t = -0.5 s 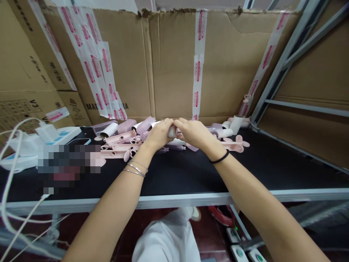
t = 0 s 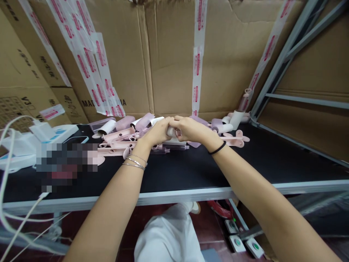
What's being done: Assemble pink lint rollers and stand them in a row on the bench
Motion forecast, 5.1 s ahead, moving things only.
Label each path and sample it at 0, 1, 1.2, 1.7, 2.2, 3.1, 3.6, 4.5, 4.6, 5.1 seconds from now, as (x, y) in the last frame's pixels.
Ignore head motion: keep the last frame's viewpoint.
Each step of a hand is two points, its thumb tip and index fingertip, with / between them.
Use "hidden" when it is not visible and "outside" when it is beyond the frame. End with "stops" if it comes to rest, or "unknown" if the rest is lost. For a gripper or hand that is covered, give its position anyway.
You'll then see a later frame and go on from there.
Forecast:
white adhesive roll: (171, 132) (168, 126) (162, 120) (165, 119) (168, 123) (151, 119) (153, 123) (153, 124) (153, 124) (130, 112)
pink roller frame: (178, 133) (176, 126) (176, 126) (172, 133) stops
thin metal pry tool: hidden hidden hidden (176, 119) (173, 119) (170, 119) (169, 127) (169, 127) (169, 127) hidden
left hand: (168, 136)/(177, 127) (171, 132)/(172, 123) (170, 127)/(166, 116) (171, 124)/(165, 111) (174, 127)/(168, 116) (144, 102)/(144, 105) (144, 105)/(150, 112) (144, 105)/(151, 112) (144, 105)/(151, 112) (139, 112)/(125, 102)
right hand: (180, 134)/(172, 131) (178, 129)/(175, 124) (179, 129)/(175, 124) (176, 120)/(176, 124) (177, 125)/(176, 127) (177, 122)/(174, 123) (171, 129)/(170, 130) (174, 131)/(170, 132) (174, 131)/(170, 132) (175, 129)/(173, 131)

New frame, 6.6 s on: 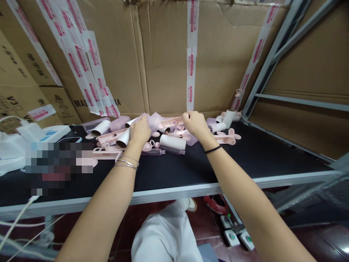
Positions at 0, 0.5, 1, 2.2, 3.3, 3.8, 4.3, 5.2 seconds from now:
pink roller frame: (172, 122) (165, 128) (158, 119) (157, 118) hidden hidden (154, 120) (154, 119)
thin metal pry tool: hidden hidden (164, 122) (171, 114) (171, 123) (170, 123) (169, 123) (166, 124)
left hand: (145, 127)/(148, 117) (174, 125)/(171, 115) (154, 118)/(155, 121) (151, 120)/(153, 118) unknown
right hand: (185, 114)/(182, 121) (181, 107)/(172, 110) (167, 123)/(166, 128) (179, 121)/(173, 118) (174, 126)/(175, 127) (174, 120)/(175, 123) (172, 125)/(172, 123) (172, 125)/(171, 128)

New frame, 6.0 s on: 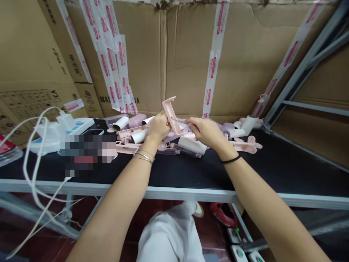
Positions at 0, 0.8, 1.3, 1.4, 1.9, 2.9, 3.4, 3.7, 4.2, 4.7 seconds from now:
pink roller frame: (172, 116) (186, 125) (191, 123) (192, 118) (174, 117) hidden hidden hidden hidden hidden
thin metal pry tool: (183, 122) hidden hidden hidden (194, 118) hidden hidden hidden hidden hidden
pink lint roller frame with purple handle: (258, 109) (258, 109) (258, 109) (258, 109) (258, 109) (258, 109) (248, 107) (240, 105) (218, 99) (233, 117)
translucent purple roller cover: hidden hidden hidden hidden hidden hidden hidden hidden (196, 112) (218, 121)
left hand: (169, 121)/(171, 118) (163, 123)/(165, 115) (178, 123)/(178, 114) (189, 127)/(190, 115) (171, 122)/(171, 117) (180, 114)/(178, 110) (178, 117)/(177, 114) (178, 118)/(177, 116) (178, 126)/(181, 124) (177, 155)/(181, 143)
right hand: (189, 125)/(185, 123) (195, 128)/(189, 126) (197, 124)/(192, 121) (197, 124)/(192, 121) (201, 122)/(197, 121) unknown

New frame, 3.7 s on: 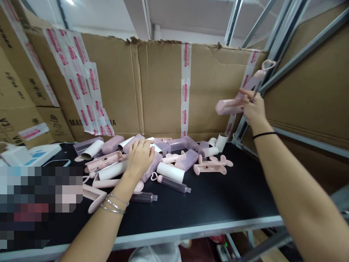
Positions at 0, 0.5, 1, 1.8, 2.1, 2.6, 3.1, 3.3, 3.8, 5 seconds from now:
thin metal pry tool: hidden hidden hidden (204, 144) (203, 145) (201, 145) (206, 144) (208, 144) (203, 141) (191, 143)
pink lint roller frame with purple handle: (207, 132) (183, 136) (199, 150) (183, 157) (196, 149) (179, 153) (191, 148) (182, 150) (179, 155) (147, 151)
translucent purple roller cover: hidden (168, 145) (191, 154) (167, 167) (131, 152) (127, 162) stops
white adhesive roll: hidden hidden hidden hidden (186, 144) (171, 153) (184, 145) (173, 147) (172, 154) (149, 153)
left hand: (153, 147)/(153, 144) (149, 161)/(153, 156) (153, 186)/(157, 172) (159, 163)/(162, 147) (139, 152)/(125, 141) (156, 157)/(154, 143) (172, 176)/(167, 150) (172, 170)/(167, 149) (179, 183)/(177, 176) (147, 151)/(145, 144)

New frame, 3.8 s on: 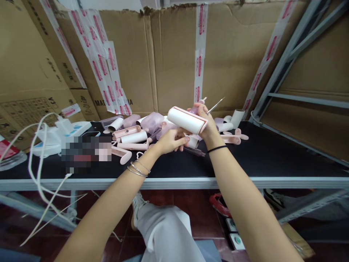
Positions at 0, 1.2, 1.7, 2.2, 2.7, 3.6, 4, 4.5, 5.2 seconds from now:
thin metal pry tool: (216, 105) (204, 106) (192, 113) (218, 103) (207, 107) (188, 115) (181, 114) (178, 116) (182, 117)
pink lint roller frame with purple handle: (193, 114) (165, 106) (168, 105) (184, 117) (181, 126) (176, 142) (167, 146) (166, 148) (164, 144)
white adhesive roll: (185, 121) (164, 117) (167, 116) (193, 120) (190, 128) (186, 142) (175, 143) (174, 144) (172, 140)
left hand: (193, 139)/(190, 139) (163, 112)/(160, 111) (167, 115)/(162, 110) (180, 124)/(178, 122) (185, 154)/(181, 159) (173, 133)/(174, 138) (171, 119)/(173, 122) (169, 123)/(168, 132) (166, 119)/(171, 125)
right hand: (199, 104)/(195, 107) (186, 111)/(186, 111) (180, 114)/(184, 119) (204, 102)/(200, 110) unknown

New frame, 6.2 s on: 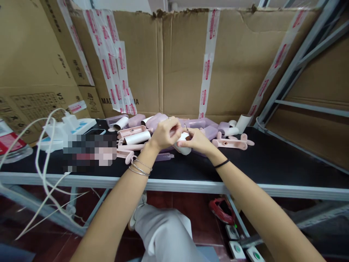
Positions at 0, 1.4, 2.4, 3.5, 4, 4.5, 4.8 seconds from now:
thin metal pry tool: (187, 128) (213, 114) (197, 123) (202, 118) (183, 131) stops
pink lint roller frame with purple handle: (176, 145) (180, 138) (180, 141) stops
white adhesive roll: (184, 143) (196, 126) (181, 123) (185, 127) (169, 120) stops
round pink end cap: hidden (205, 115) (186, 117) (193, 114) (190, 150) stops
left hand: (181, 129)/(178, 132) (180, 129)/(180, 128) (181, 132)/(179, 111) (188, 135)/(183, 115) (178, 119)/(172, 118) stops
right hand: (175, 146)/(175, 137) (195, 126)/(199, 118) (194, 124)/(192, 127) (202, 121)/(202, 125) (186, 135)/(184, 139) (186, 135)/(186, 140) (186, 136)/(186, 141)

